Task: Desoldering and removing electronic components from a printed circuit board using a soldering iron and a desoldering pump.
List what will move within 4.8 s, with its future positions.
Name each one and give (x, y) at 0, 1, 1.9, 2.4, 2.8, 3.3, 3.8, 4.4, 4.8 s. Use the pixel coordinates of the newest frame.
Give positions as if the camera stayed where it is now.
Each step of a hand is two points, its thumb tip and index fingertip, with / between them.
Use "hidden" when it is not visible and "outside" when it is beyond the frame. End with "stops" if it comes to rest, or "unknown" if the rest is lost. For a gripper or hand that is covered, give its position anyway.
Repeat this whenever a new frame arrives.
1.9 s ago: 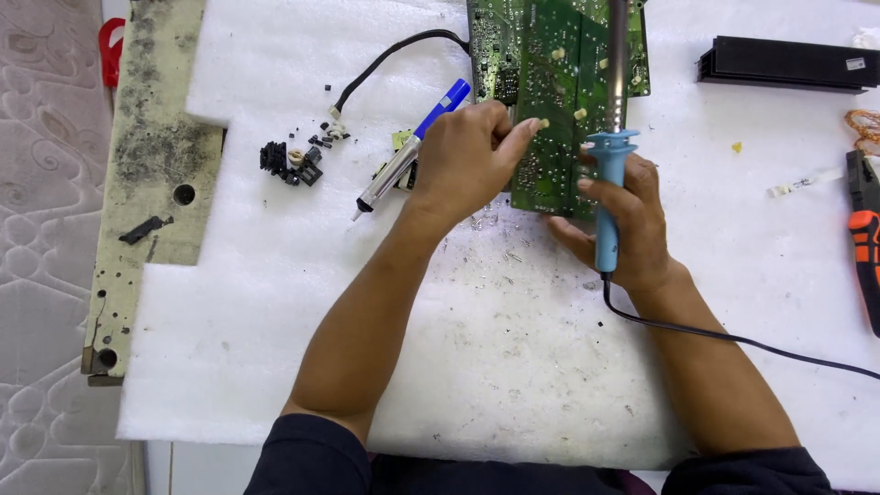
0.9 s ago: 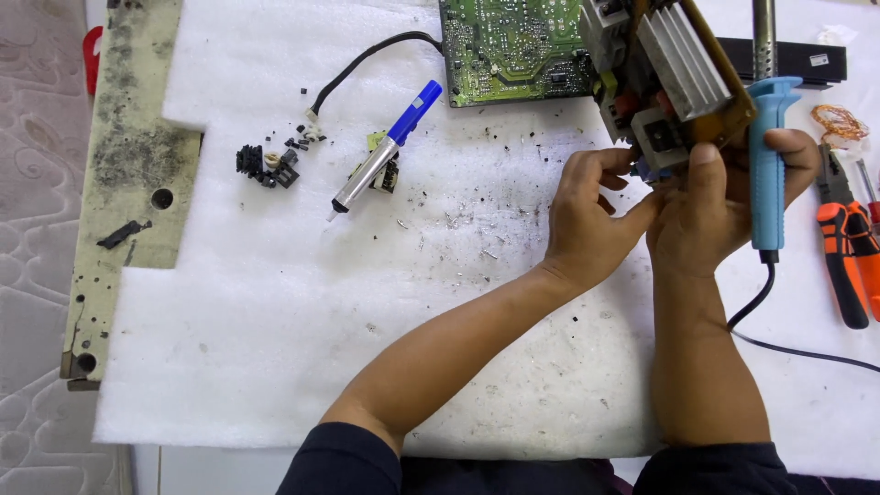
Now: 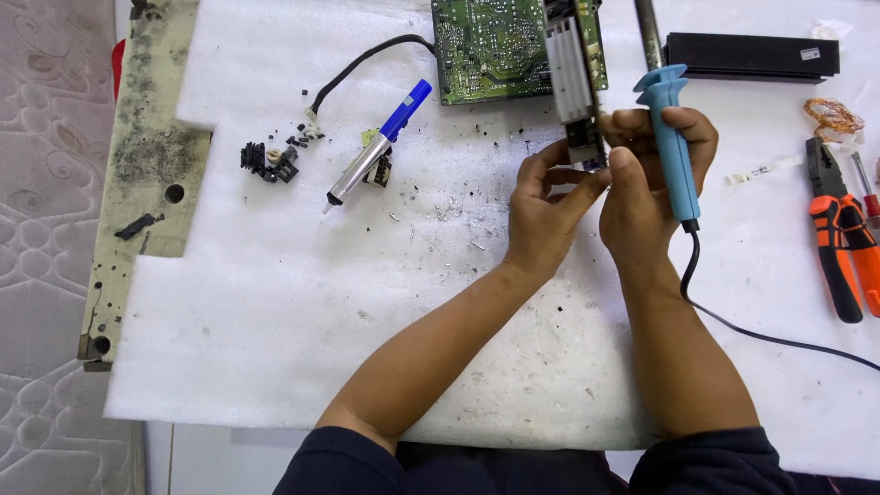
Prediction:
green circuit board with heatsink: (576, 77) (501, 78) (516, 73) (513, 78) stops
light blue soldering iron: (661, 91) (586, 118) (608, 116) (772, 110) (700, 133) (684, 137) stops
left hand: (604, 173)/(580, 145) (508, 145)/(500, 154) (524, 149)/(512, 155) (522, 159)/(514, 161) (533, 171)/(524, 168) (536, 174)/(521, 179) stops
right hand: (620, 152)/(668, 119) (544, 167)/(578, 150) (564, 164)/(598, 147) (869, 137)/(806, 105) (771, 107)/(724, 129) (750, 105)/(705, 132) (745, 107)/(700, 132) stops

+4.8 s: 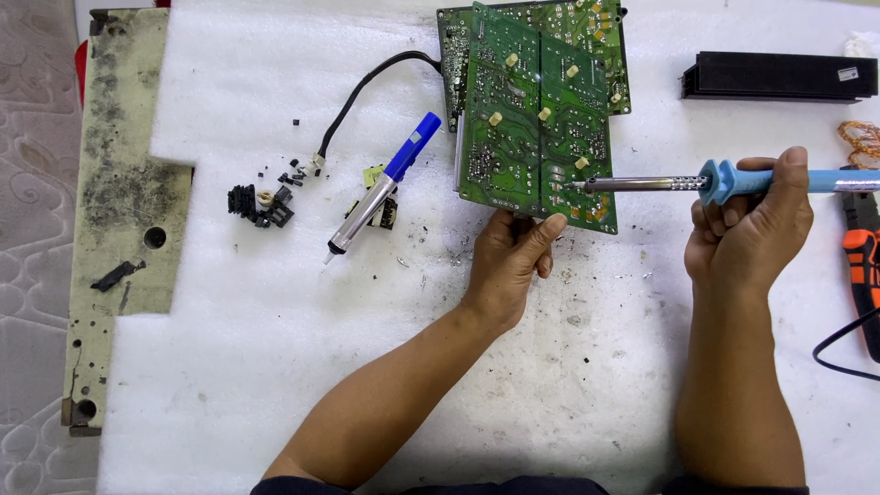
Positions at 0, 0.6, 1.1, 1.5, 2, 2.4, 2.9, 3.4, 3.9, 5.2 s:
left hand: (561, 222)/(546, 222) (560, 222)/(544, 223) (556, 221)/(546, 215) (554, 221)/(545, 209) (551, 219)/(535, 218) (557, 228)/(551, 210) (557, 220)/(551, 204) (571, 220)/(559, 196) (570, 223)/(556, 193) (566, 228)/(562, 209)
right hand: (796, 152)/(744, 176) (776, 155)/(747, 178) (766, 151)/(735, 175) (770, 151)/(735, 180) (764, 156)/(732, 183) (783, 147)/(739, 170) stops

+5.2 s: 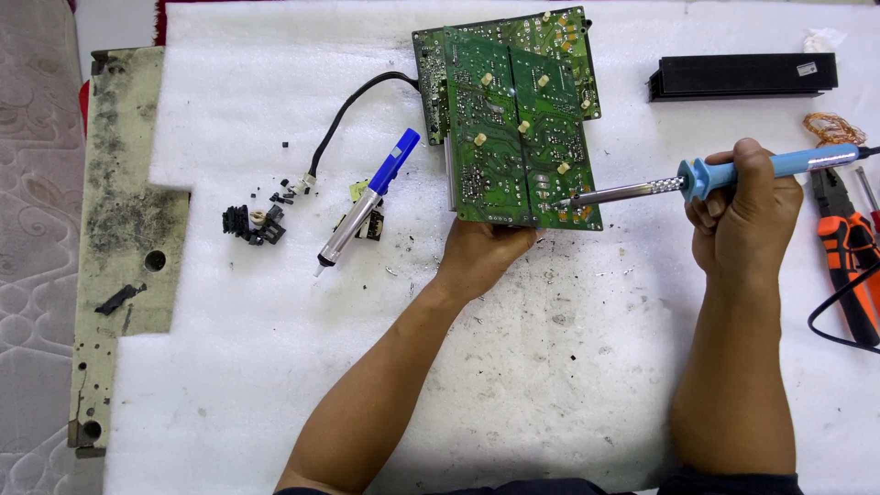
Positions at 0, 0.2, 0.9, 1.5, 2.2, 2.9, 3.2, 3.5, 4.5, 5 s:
light blue soldering iron: (697, 179) (693, 187) (689, 200) (684, 219) (685, 218) (680, 218) (681, 217) (680, 219) (693, 221) (690, 221)
left hand: (543, 229)/(539, 211) (526, 240)/(530, 243) (520, 241)/(531, 232) (517, 241)/(518, 240) (520, 241)/(519, 234) (521, 239)/(515, 240) (520, 239)/(516, 236) (521, 240)/(515, 234) (518, 241)/(516, 236) (519, 240)/(520, 229)
right hand: (743, 140)/(709, 167) (735, 147)/(710, 171) (716, 172)/(702, 184) (716, 193)/(694, 209) (723, 191)/(696, 211) (717, 190)/(689, 209) (719, 192)/(690, 207) (718, 192)/(689, 209) (734, 193)/(703, 210) (728, 193)/(701, 209)

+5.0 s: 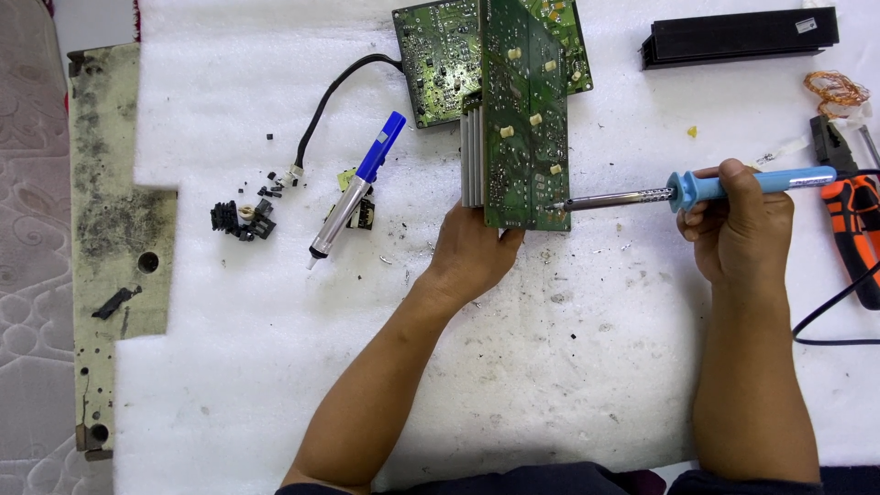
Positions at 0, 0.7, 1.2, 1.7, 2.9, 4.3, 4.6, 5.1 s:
green circuit board with heatsink: (523, 117) (521, 118) (519, 119) (517, 117) (507, 127) (498, 141) stops
light blue soldering iron: (686, 191) (684, 191) (685, 203) (682, 195) (802, 111) (772, 102) (757, 110) (737, 118)
blue and silver desoldering pump: (356, 187) (356, 187) (356, 187) (356, 187) (356, 187) (347, 179) (343, 174) (316, 158)
left hand: (513, 221)/(513, 210) (512, 221)/(512, 212) (517, 222)/(516, 202) (512, 223)/(510, 217) (507, 255)/(493, 254) (379, 189)/(332, 162) (370, 195)/(336, 163) (339, 177)/(318, 163)
right hand: (725, 159)/(697, 178) (724, 160)/(694, 180) (714, 189)/(700, 188) (716, 174)/(698, 182) (842, 132)/(814, 128) (825, 106)/(781, 120) (814, 98)/(771, 127) (815, 95)/(758, 116)

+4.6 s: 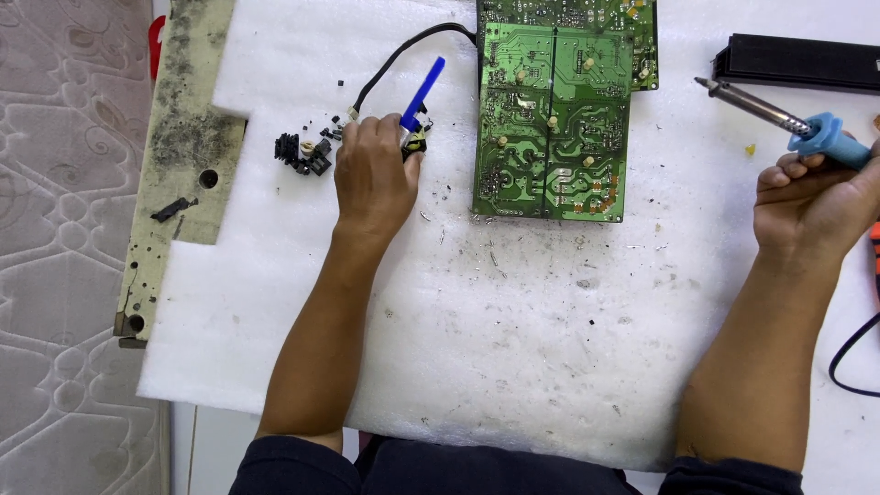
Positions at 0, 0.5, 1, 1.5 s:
light blue soldering iron: (820, 135) (798, 137) (803, 135) (866, 134)
blue and silver desoldering pump: (400, 131) (382, 107) (414, 151) (479, 214)
left hand: (421, 154)/(396, 118) (399, 128)/(383, 112) (440, 146)/(419, 147) (500, 175)/(492, 175)
right hand: outside/(831, 154) outside/(820, 138) outside/(825, 138) outside/(869, 151)

